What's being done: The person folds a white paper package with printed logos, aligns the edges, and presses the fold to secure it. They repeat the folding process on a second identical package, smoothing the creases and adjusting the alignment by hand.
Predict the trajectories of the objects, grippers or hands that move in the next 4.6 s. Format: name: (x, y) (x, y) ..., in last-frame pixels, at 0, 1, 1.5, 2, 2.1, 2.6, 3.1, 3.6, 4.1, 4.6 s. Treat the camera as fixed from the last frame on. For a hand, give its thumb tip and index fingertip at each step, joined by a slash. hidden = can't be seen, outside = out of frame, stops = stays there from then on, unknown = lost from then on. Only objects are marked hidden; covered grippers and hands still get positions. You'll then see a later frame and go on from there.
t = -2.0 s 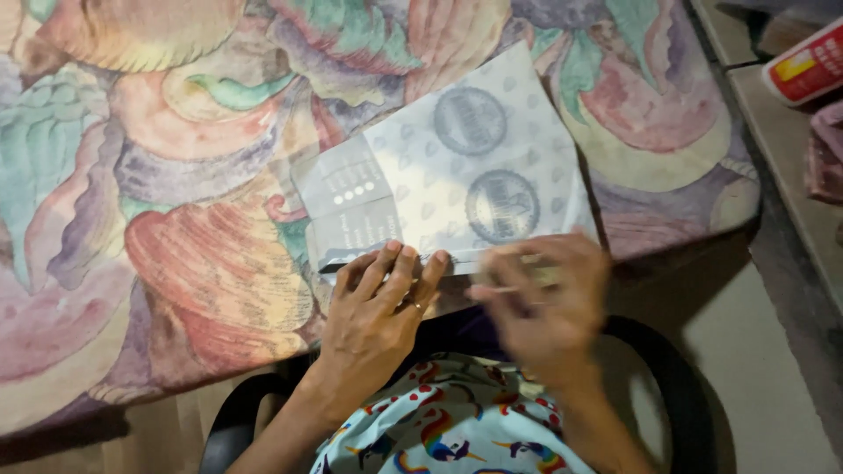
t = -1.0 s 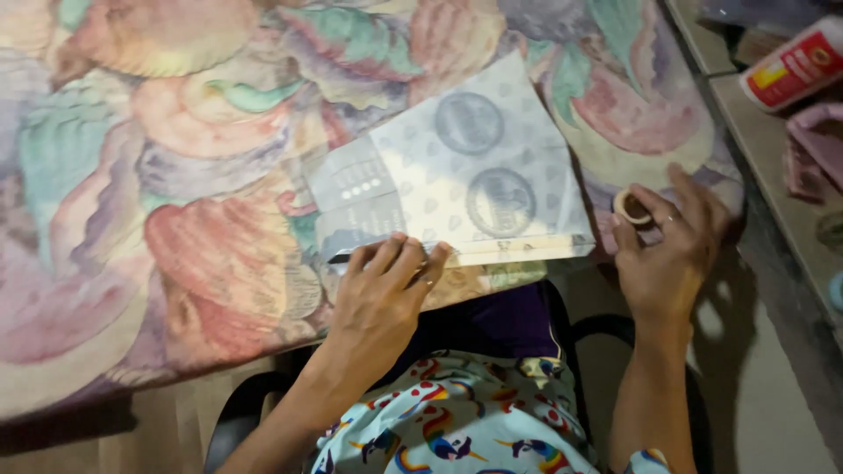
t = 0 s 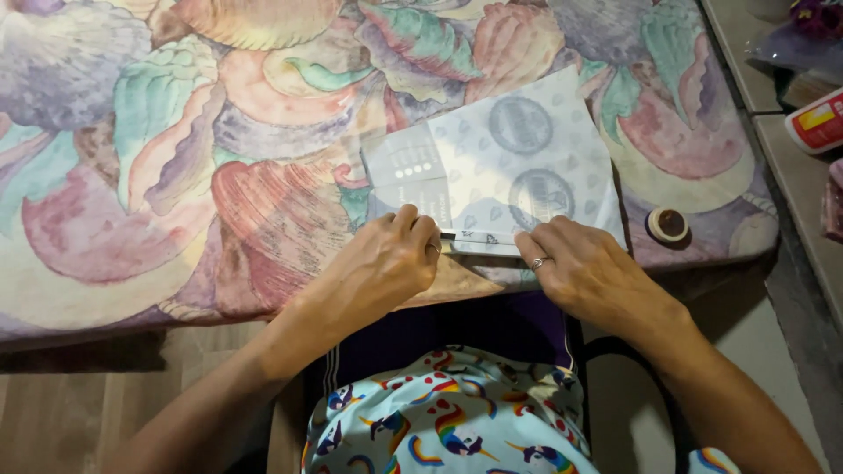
white logo-printed paper package: (494, 178) (495, 167) (496, 152) (493, 153) (493, 152) (495, 161) (494, 163) (487, 176) (491, 162) (483, 155)
left hand: (408, 237)/(413, 251) (465, 275)/(469, 258) (485, 277)/(475, 249) (490, 262)/(461, 248) (490, 263)/(464, 237) (492, 270)/(469, 216) (452, 243)/(468, 212) (491, 264)/(466, 218) (491, 265)/(465, 216) (490, 264)/(470, 212)
right hand: (541, 242)/(530, 251) (530, 235)/(535, 261) (515, 225)/(518, 242) (503, 232)/(506, 236) (503, 238)/(501, 228) (499, 72)/(501, 78) (488, 96)/(492, 96) (520, 111)/(529, 107) (497, 115)/(495, 71) (503, 217)/(495, 141)

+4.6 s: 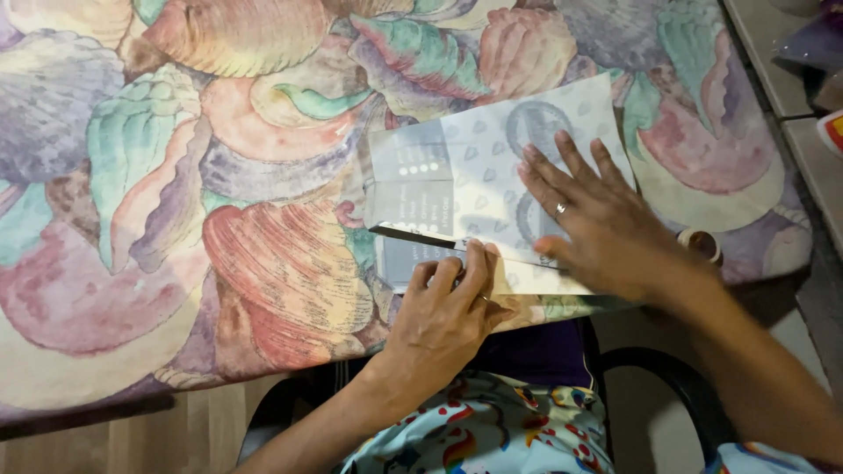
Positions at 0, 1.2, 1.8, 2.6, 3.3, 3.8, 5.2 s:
white logo-printed paper package: (501, 184) (510, 166) (512, 191) (516, 215) stops
left hand: (514, 302)/(490, 247) (505, 104)/(503, 107) (447, 158)/(459, 170) (474, 238)/(482, 234) (452, 247)/(463, 246) (443, 245)/(450, 247) (403, 245)/(422, 228)
right hand: (525, 249)/(513, 167) (505, 251)/(495, 186) (510, 256)/(527, 186) (517, 247)/(526, 235) (532, 252)/(524, 250) (595, 266)/(590, 268) (617, 262)/(616, 268)

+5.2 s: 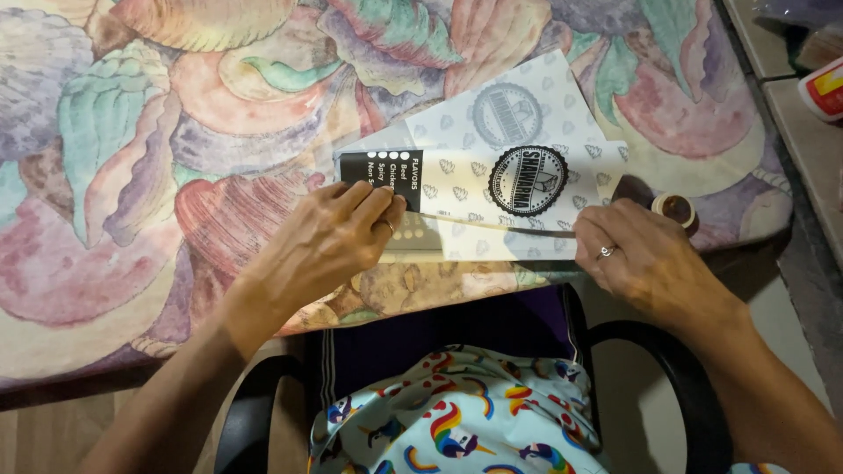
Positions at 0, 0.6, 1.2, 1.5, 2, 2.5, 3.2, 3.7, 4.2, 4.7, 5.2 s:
white logo-printed paper package: (485, 184) (486, 187) (486, 187) (485, 185) (485, 184) (483, 184) (481, 182) (483, 183) (433, 173) (481, 191) (479, 183)
left hand: (376, 216)/(392, 198) (369, 206)/(380, 200) (410, 218)/(406, 222) (418, 219)/(426, 213) (439, 220)/(430, 233) (476, 263)/(469, 214) (452, 223)/(469, 209) (483, 262)/(502, 213) (468, 254)/(491, 214) (471, 244)/(488, 218) (464, 258)/(494, 215)
right hand: (585, 225)/(584, 231) (598, 241)/(587, 237) (625, 242)/(587, 237) (612, 239)/(589, 237) (614, 250)/(605, 243) (584, 265)/(587, 240) (593, 239)/(595, 238) (653, 219)/(655, 200) (457, 197)/(435, 169) (364, 171)/(336, 156) (540, 166)/(519, 147)

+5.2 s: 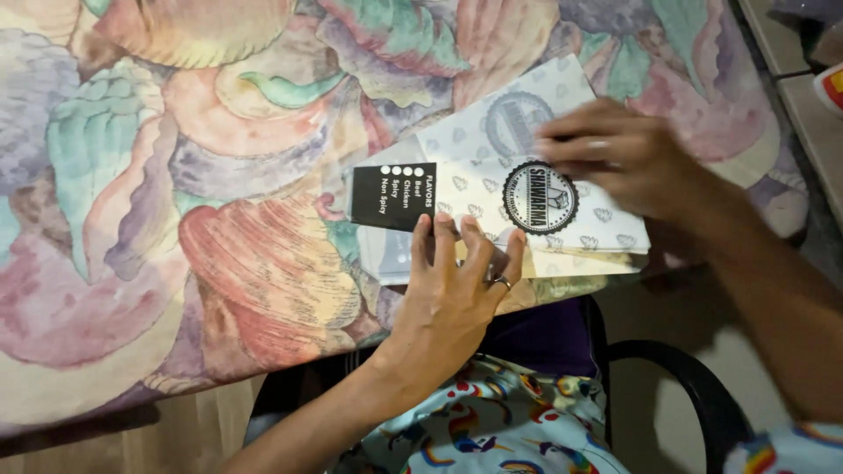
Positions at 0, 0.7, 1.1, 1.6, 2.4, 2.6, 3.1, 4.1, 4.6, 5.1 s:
white logo-printed paper package: (498, 200) (557, 182) (497, 203) (556, 181) (493, 196) (492, 196) (502, 191) outside (482, 6) (482, 6)
left hand: (483, 276)/(515, 233) (484, 273)/(511, 244) (481, 275)/(515, 234) (484, 279)/(511, 248) (476, 272)/(518, 235) (470, 254)/(515, 221) (455, 228)/(514, 199) outside outside (577, 79)/(582, 57)
right hand: (558, 178)/(536, 159) (361, 197)/(335, 189) (615, 180)/(605, 158) (382, 188)/(346, 189) (578, 259)/(571, 239) (635, 244)/(636, 229) (696, 229)/(727, 188) (828, 249)/outside outside outside

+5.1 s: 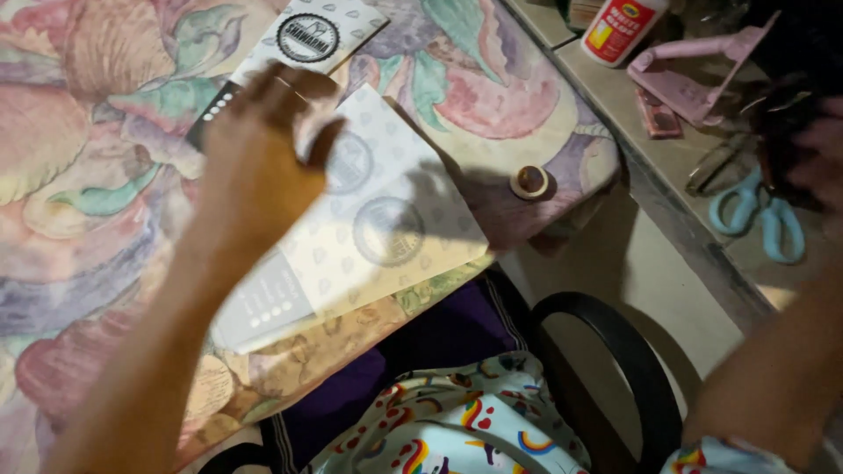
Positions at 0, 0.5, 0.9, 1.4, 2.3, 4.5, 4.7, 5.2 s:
metal-framed eyeglasses: (727, 151) (551, 244) (511, 270) (478, 261) (412, 374) hidden hidden hidden
left hand: (343, 120)/(338, 101) (563, 343)/(556, 303) (496, 372)/(445, 331) (405, 372)/(413, 348) (344, 414)/(345, 396) (258, 470)/(240, 467) (277, 379)/(256, 373) (280, 339)/(276, 338)
right hand: (777, 157)/(782, 134) (757, 304)/(726, 273) (692, 306)/(667, 279) (602, 424)/(598, 305) (494, 324)/(485, 304) (615, 337)/(570, 278) (457, 289)/(444, 272) (429, 283)/(424, 265)

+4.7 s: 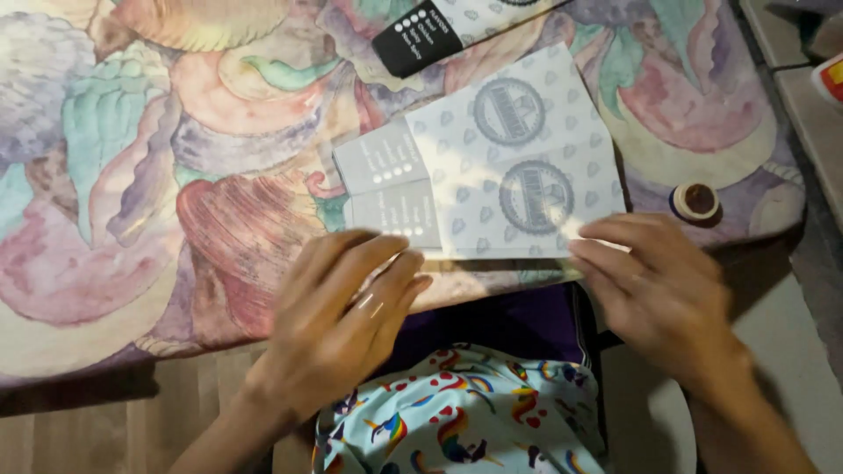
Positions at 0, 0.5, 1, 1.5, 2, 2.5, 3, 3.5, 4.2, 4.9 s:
white logo-printed paper package: (461, 21) (461, 21) (461, 21) (461, 21) (461, 21) outside outside (524, 75) (518, 144) (506, 161)
white logo-printed paper package: (485, 166) (481, 170) (483, 168) (480, 170) (485, 172) (495, 219) stops
left hand: (423, 282)/(410, 269) (406, 253)/(403, 250) (383, 267)/(356, 206) (377, 269)/(355, 196) (382, 224)/(339, 150) (426, 55)/(427, 24) outside (414, 93)/(380, 111) (431, 203)/(435, 173) (413, 142)/(411, 149)
right hand: (592, 271)/(590, 248) (558, 256)/(562, 236) (589, 271)/(618, 214) (597, 266)/(615, 220) (597, 274)/(623, 218) (609, 216)/(628, 170) (641, 144)/(665, 92) (663, 92)/(683, 32) (629, 162)/(629, 135) (639, 162)/(631, 136)

